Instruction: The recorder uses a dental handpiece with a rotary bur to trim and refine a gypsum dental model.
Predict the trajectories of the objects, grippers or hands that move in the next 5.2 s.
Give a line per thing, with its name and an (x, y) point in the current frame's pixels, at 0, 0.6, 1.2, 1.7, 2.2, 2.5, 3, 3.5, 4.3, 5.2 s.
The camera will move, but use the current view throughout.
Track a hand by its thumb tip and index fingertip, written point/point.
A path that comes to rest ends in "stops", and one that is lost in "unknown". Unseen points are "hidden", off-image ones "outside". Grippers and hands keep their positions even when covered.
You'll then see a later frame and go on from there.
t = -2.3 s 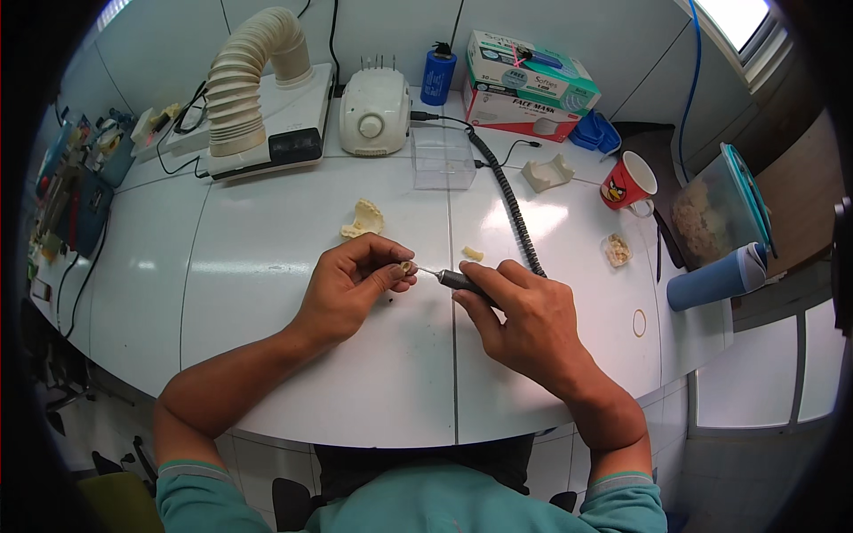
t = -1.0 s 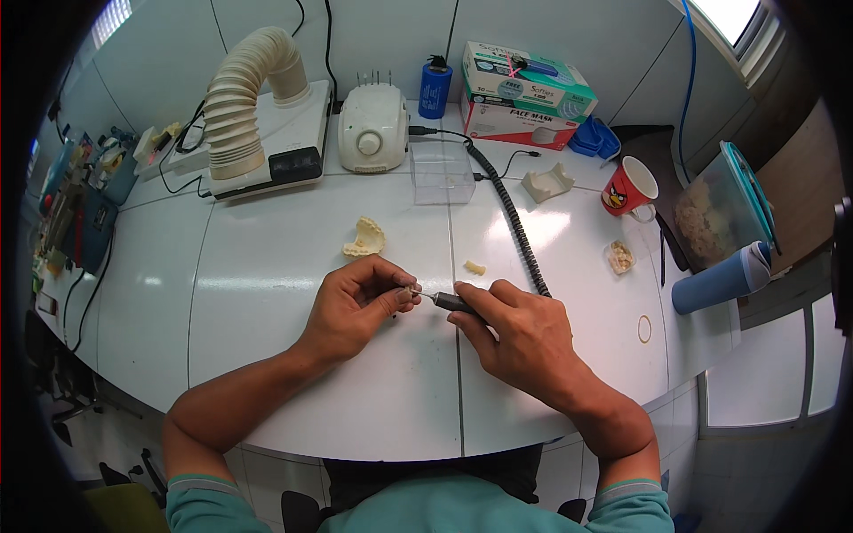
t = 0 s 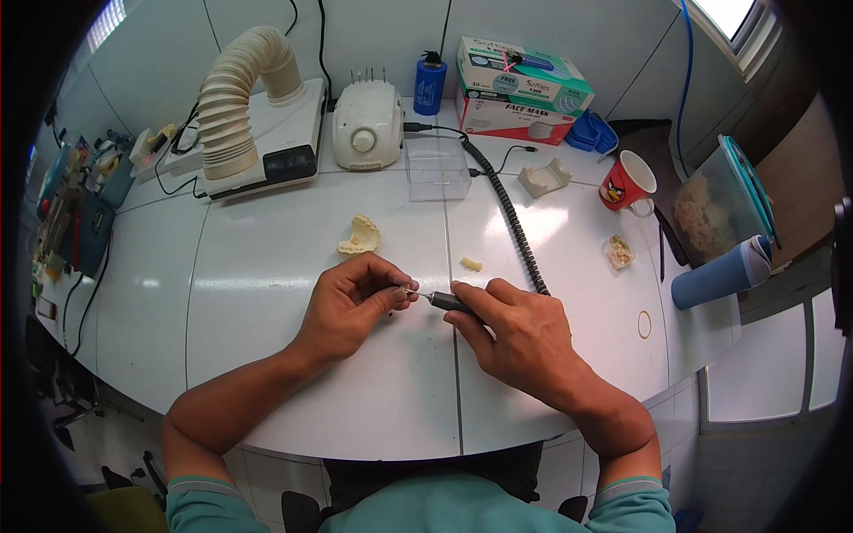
dark gray dental handpiece: (449, 301) (450, 301) (450, 303) (450, 304) (450, 301) (450, 303) (451, 303) (450, 302) (449, 306) (490, 232)
right hand: (455, 318)/(464, 298) (454, 317)/(462, 292) (457, 322)/(459, 293) (455, 319)/(464, 298) (455, 319)/(464, 297) (455, 320)/(463, 292) (456, 319)/(464, 294) (457, 320)/(465, 297) (454, 321)/(465, 299) (492, 244)/(498, 236)

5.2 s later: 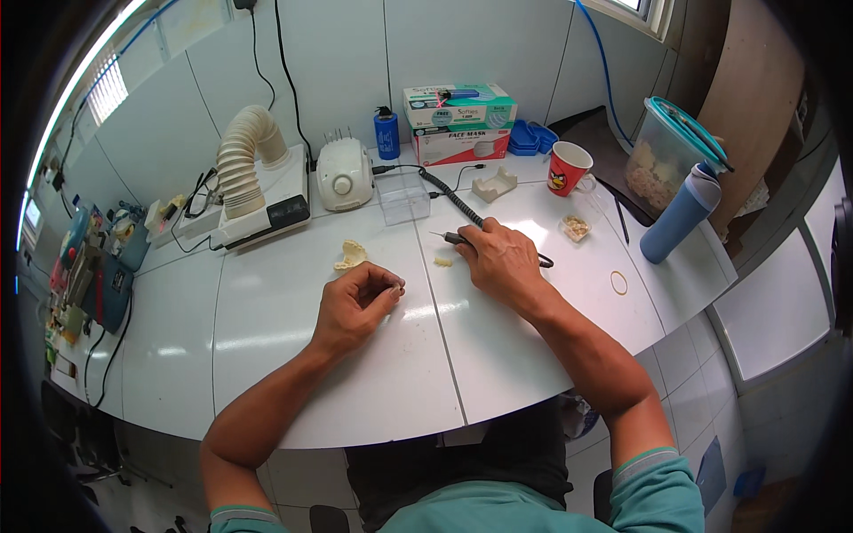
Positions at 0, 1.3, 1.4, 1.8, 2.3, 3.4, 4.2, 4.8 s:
dark gray dental handpiece: (458, 239) (452, 230) (451, 229) (463, 235) (471, 251) (469, 258) (467, 257) (471, 250)
tiny beige tooth piece: (401, 289) hidden hidden hidden hidden hidden (429, 257) (429, 257)
small cream gypsum teeth segment: (443, 261) (447, 263) (446, 262) (432, 257) (431, 258) (424, 261) (473, 291) (459, 292)
left hand: (394, 291)/(395, 286) (437, 272)/(435, 260) (439, 273)/(435, 264) (428, 274)/(423, 259) (425, 273)/(421, 263) (426, 278)/(411, 270) (438, 302)/(447, 287) (450, 327)/(466, 305)
right hand: (461, 247)/(467, 241) (459, 237)/(461, 225) (460, 238)/(463, 227) (471, 247)/(478, 234) (463, 257)/(488, 255) (461, 264)/(488, 259) (458, 264)/(486, 257) (461, 258)/(486, 254)

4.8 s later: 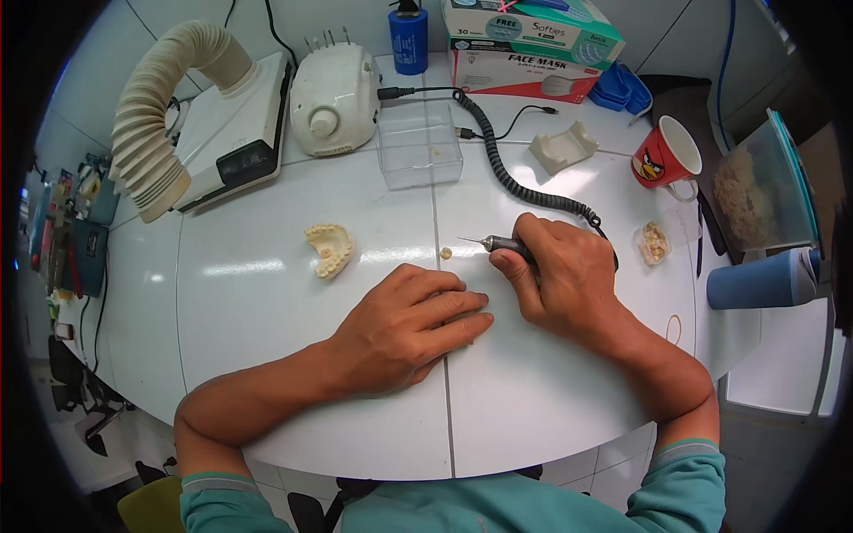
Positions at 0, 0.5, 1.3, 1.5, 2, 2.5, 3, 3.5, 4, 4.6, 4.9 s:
dark gray dental handpiece: (508, 245) (508, 245) (505, 268) (503, 271) (499, 271) (497, 274) (498, 275) stops
small cream gypsum teeth segment: (478, 308) (463, 301) (447, 275) stops
left hand: (457, 346)/(484, 326) (444, 321)/(469, 283) (451, 299)/(442, 264) (454, 299)/(441, 267) (454, 304)/(444, 268) stops
right hand: (492, 256)/(528, 254) (493, 256)/(530, 253) (488, 278)/(526, 272) (486, 282)/(526, 274) (486, 282)/(525, 275) (482, 286)/(525, 277) (482, 288)/(524, 279) stops

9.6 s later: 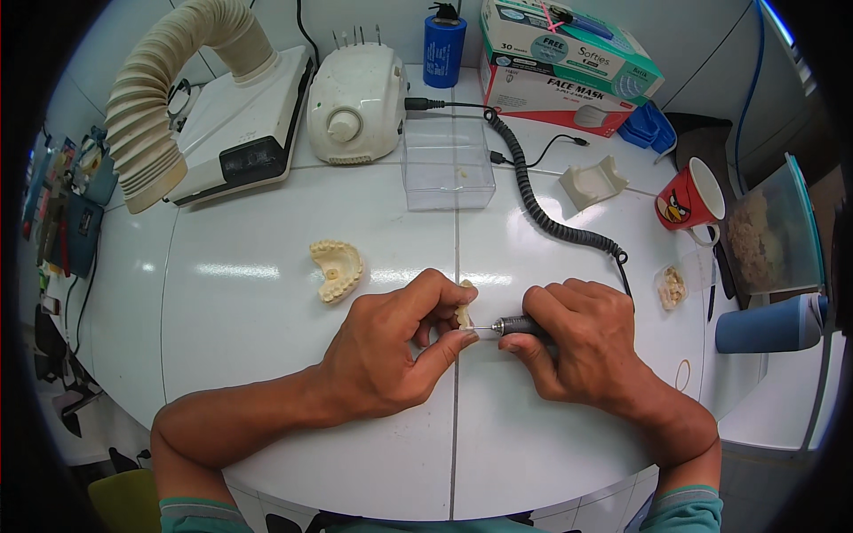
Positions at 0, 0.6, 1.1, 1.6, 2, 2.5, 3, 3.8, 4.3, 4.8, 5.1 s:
dark gray dental handpiece: (518, 325) (517, 327) (516, 327) (506, 304) (512, 270) (525, 251) (524, 287) (521, 327) (517, 319) stops
small cream gypsum teeth segment: (462, 317) (463, 321) (463, 323) (459, 299) (469, 259) (461, 239) (462, 277) (465, 330) stops
left hand: (465, 341)/(466, 302) (464, 343)/(465, 303) (465, 347)/(467, 306) (463, 318)/(461, 282) (468, 280)/(475, 249) (460, 262)/(471, 228) (462, 292)/(468, 263) (461, 353)/(472, 312) stops
right hand: (500, 338)/(545, 329) (500, 337)/(544, 327) (500, 339)/(547, 331) (497, 316)/(535, 308) (499, 284)/(528, 276) (511, 261)/(532, 258) (512, 302)/(535, 294) (504, 341)/(547, 332) (501, 335)/(543, 326) stops

